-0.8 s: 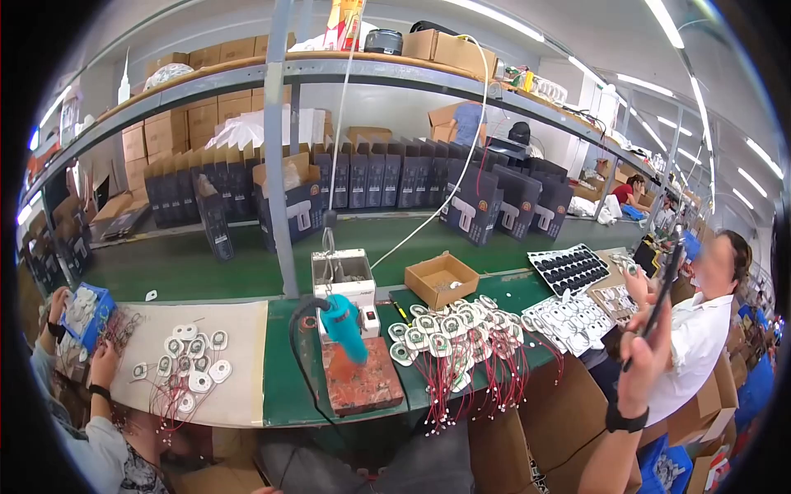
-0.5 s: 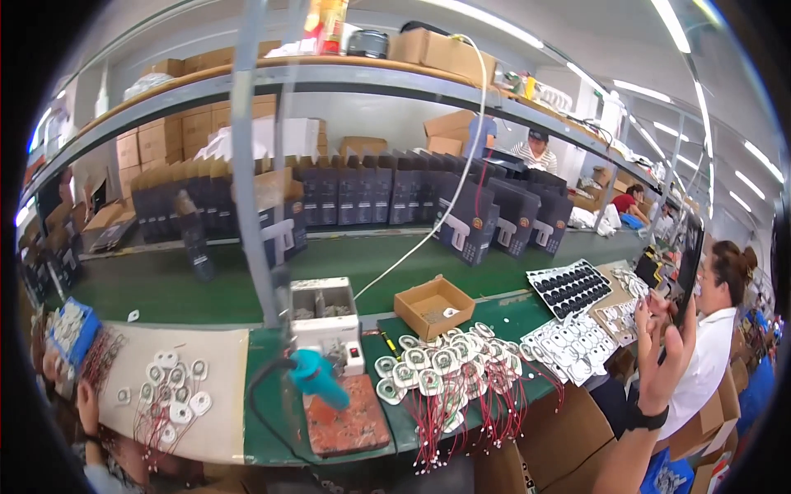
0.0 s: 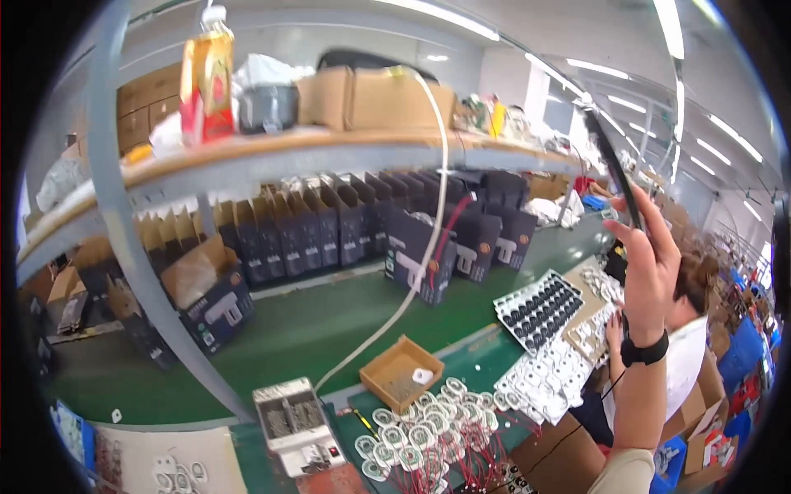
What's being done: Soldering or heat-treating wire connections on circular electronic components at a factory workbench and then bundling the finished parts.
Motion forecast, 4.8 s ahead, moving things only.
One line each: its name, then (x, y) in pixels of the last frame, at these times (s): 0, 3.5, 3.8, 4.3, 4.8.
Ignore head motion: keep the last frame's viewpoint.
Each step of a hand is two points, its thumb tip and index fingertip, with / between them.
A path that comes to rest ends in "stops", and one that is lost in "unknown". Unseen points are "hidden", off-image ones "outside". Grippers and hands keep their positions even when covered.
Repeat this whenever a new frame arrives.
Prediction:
teal electric screwdriver: outside outside (317, 485) (365, 455) (334, 433)
white round component with red wires: hidden hidden (258, 493) outside outside
left hand: outside outside/(212, 481) outside outside outside
right hand: (635, 229)/(632, 187) (533, 472)/(516, 455) outside/(334, 463) (346, 463)/(347, 445) (306, 430)/(309, 425)

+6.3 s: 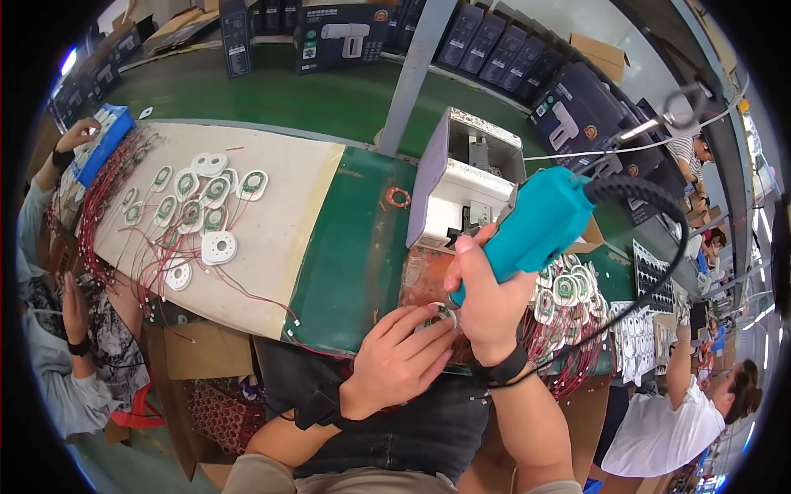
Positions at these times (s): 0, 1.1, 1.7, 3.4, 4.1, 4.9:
teal electric screwdriver: (529, 232) (517, 365) (486, 300) (521, 323) (594, 337) (588, 201)
white round component with red wires: (441, 317) (450, 369) (587, 308) hidden hidden hidden
white round component with red wires: (219, 247) (219, 247) (219, 247) hidden hidden (459, 327)
left hand: (444, 350)/(453, 332) (451, 402)/(456, 406) (491, 337)/(467, 280) (228, 254)/(240, 225) (182, 248)/(189, 215) (460, 354)/(469, 333)
right hand: (466, 240)/(473, 233) (453, 387)/(472, 360) (591, 314)/(587, 290) (600, 325)/(561, 286) (534, 339)/(547, 289) (539, 176)/(539, 173)

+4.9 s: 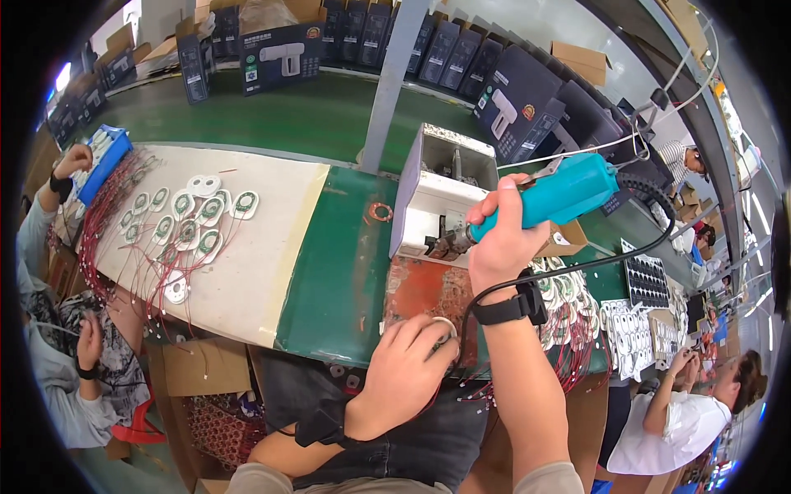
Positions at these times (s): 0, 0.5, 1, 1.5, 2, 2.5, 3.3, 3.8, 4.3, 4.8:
teal electric screwdriver: (551, 198) (541, 199) (550, 272) (531, 276) (590, 219) (549, 193) (550, 259) (530, 266) (590, 254) (566, 195)
white round component with red wires: (245, 204) (245, 204) (245, 204) (245, 204) (243, 203) (313, 282) (422, 327) (423, 326) (432, 323) (432, 323)
left hand: (446, 359)/(452, 337) (443, 370)/(450, 350) (447, 372)/(449, 350) (448, 377)/(448, 348) (279, 232)/(267, 205) (309, 304)/(319, 285) (423, 359)/(433, 341) (424, 360)/(433, 341) (365, 292)/(352, 271) (216, 223)/(210, 212)
right hand: (507, 180)/(507, 178) (486, 191)/(490, 185) (495, 268)/(496, 254) (458, 283)/(468, 269) (543, 204)/(543, 196) (500, 178)/(500, 176) (491, 251)/(491, 241) (459, 269)/(465, 256) (562, 233)/(559, 220) (520, 179)/(516, 174)

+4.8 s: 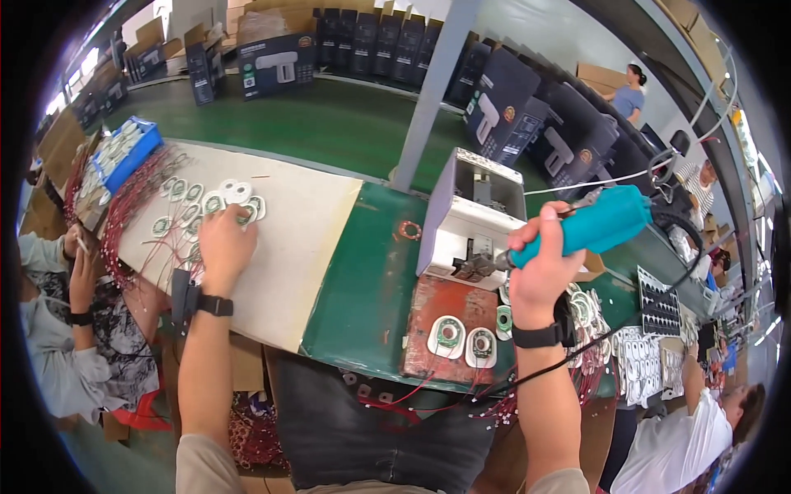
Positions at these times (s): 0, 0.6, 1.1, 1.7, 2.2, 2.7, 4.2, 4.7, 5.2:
teal electric screwdriver: (588, 226) (557, 222) (520, 277) (503, 269) (529, 247) (508, 269) stops
white round component with red wires: (481, 347) (481, 347) hidden hidden hidden hidden (626, 353) hidden hidden
white round component with red wires: (446, 336) (446, 336) (446, 336) (446, 336) (446, 336) (459, 343) (613, 343) hidden hidden
white round component with red wires: (245, 214) (420, 333) (409, 337) (410, 337) (454, 341) (456, 338) (616, 342) (579, 322) hidden
white round component with red wires: hidden (245, 250) (245, 250) (245, 250) (245, 250) (245, 250) (245, 250) (246, 250) (338, 309)
left hand: (250, 227)/(244, 216) (421, 359)/(427, 340) (415, 360)/(418, 342) (418, 362)/(422, 344) (454, 362)/(455, 337) (443, 358)/(455, 336) (457, 404)/(468, 372) (275, 269)/(262, 244) (358, 338)/(349, 313)
right hand: (547, 209)/(544, 204) (513, 214)/(518, 211) (470, 275)/(474, 262) (449, 276)/(451, 270) (467, 276)/(487, 256) (482, 347)/(490, 332) (630, 353)/(624, 317) (577, 317)/(570, 299) (502, 314)/(526, 261)

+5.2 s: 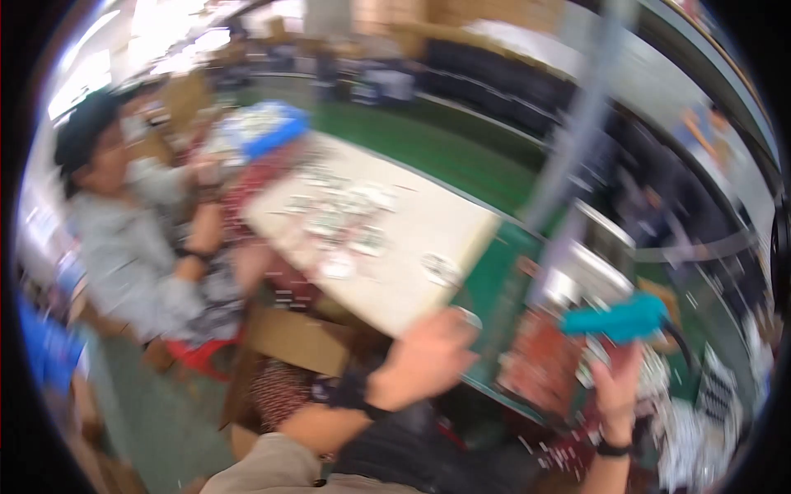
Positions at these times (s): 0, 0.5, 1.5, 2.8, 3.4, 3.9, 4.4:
white round component with red wires: hidden hidden (617, 460) (617, 460) hidden hidden (624, 435)
left hand: (471, 352)/(473, 328) (470, 304)/(459, 292) (462, 256)/(458, 243) outside (613, 471)/(634, 450) (596, 444)/(609, 443) (589, 445)/(605, 428)
right hand: (595, 363)/(625, 323) (647, 346)/(650, 328) (489, 428)/(487, 431) outside (679, 419)/(674, 408) (664, 434)/(670, 420) (604, 445)/(615, 440)

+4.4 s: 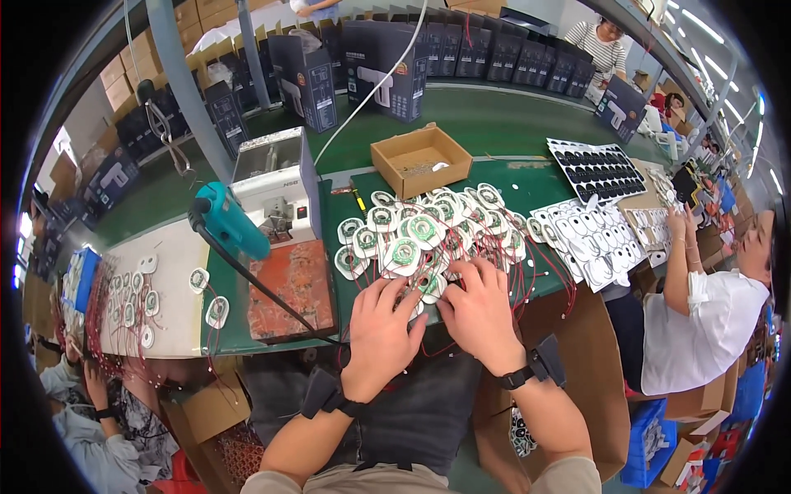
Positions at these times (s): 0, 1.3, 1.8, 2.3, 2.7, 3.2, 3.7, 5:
white round component with red wires: (430, 287) (400, 304) (431, 286) (470, 205) hidden hidden hidden hidden
left hand: (421, 318)/(417, 293) (396, 312)/(399, 293) (398, 310)/(398, 294) (407, 316)/(407, 299) (409, 315)/(411, 300) (413, 316)/(415, 306) (415, 262)/(408, 234) (390, 285)/(392, 275)
right hand: (445, 305)/(451, 292) (419, 329)/(421, 309) (462, 300)/(462, 291) (475, 220)/(472, 210) (455, 242)/(462, 239) (490, 252)/(483, 257) (489, 256)/(488, 255) (461, 369)/(477, 359)

